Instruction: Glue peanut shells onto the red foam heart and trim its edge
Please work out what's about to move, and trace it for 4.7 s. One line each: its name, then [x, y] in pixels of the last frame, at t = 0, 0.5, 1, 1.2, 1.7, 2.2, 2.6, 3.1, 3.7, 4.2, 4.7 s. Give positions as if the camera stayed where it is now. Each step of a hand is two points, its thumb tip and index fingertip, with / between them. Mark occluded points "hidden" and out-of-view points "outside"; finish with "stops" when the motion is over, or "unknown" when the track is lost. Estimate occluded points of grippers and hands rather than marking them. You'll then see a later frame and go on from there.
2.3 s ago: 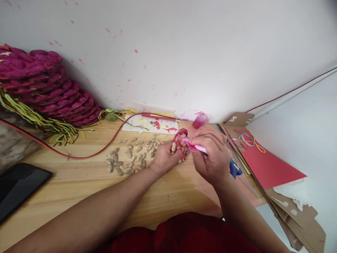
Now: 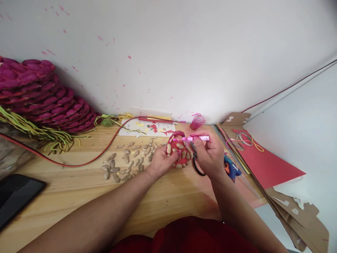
pink and white paintbrush: [193, 138] [193, 140] [193, 137] [192, 137] [194, 136] [198, 133] [198, 135] [196, 139] [196, 140] [194, 146] [193, 145]
right hand: [196, 137]/[193, 137] [194, 138]/[191, 137] [193, 136]/[192, 136] [194, 137]/[192, 136] [196, 134]/[194, 134] [200, 132]/[198, 132] [199, 134]/[196, 134] [198, 138]/[194, 138] [196, 141]/[193, 140] [193, 144]/[190, 144] [194, 143]/[191, 143]

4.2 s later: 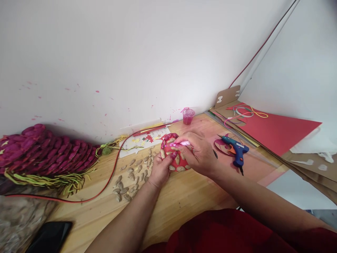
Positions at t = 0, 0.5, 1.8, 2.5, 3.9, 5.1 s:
pink and white paintbrush: [180, 144] [179, 143] [179, 138] [179, 136] [178, 137] [178, 141]
right hand: [178, 143]/[176, 144] [179, 142]/[177, 142] [179, 138]/[176, 139] [180, 135]/[177, 135] [179, 136]/[177, 137] [177, 141]/[174, 142]

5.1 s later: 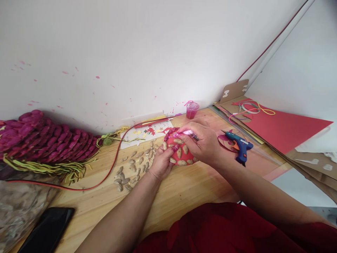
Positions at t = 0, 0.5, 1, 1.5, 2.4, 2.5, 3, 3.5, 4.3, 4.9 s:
pink and white paintbrush: [182, 134] [180, 135] [182, 132] [183, 131] [210, 95] [210, 91] [195, 102] [195, 101] [197, 126] [192, 130]
right hand: [181, 134]/[178, 135] [179, 134]/[177, 135] [181, 132]/[178, 133] [181, 132]/[179, 132] [211, 93]/[209, 93] [212, 87]/[211, 89] [192, 104]/[195, 106] [191, 102]/[193, 104] [196, 124]/[193, 124] [191, 130]/[188, 130]

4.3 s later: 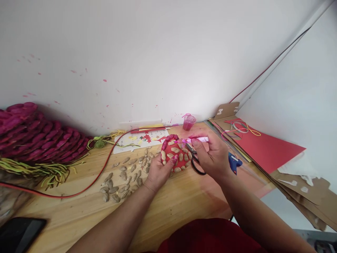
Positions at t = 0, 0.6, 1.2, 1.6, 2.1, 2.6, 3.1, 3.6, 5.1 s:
right hand: [194, 138]/[192, 137] [190, 143]/[187, 143] [193, 140]/[191, 139] [192, 142]/[188, 142] [193, 140]/[190, 140] [193, 140]/[191, 139] [194, 142]/[191, 141] [195, 141]/[192, 141] [191, 141]/[188, 141]

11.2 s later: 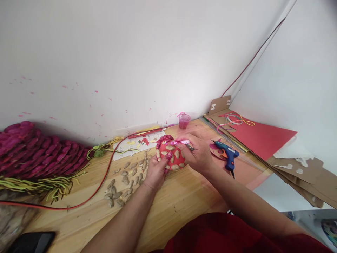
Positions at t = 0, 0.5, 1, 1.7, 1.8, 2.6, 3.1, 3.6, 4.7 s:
left hand: [174, 153]/[168, 159] [173, 151]/[168, 157] [173, 152]/[168, 158] [172, 152]/[167, 158] [172, 152]/[167, 157] [174, 152]/[169, 157] [174, 154]/[173, 152] stops
right hand: [180, 142]/[177, 143] [181, 140]/[179, 139] [181, 140]/[178, 140] [180, 141]/[177, 141] [180, 141]/[177, 141] [179, 142]/[177, 141] [184, 139]/[182, 138] stops

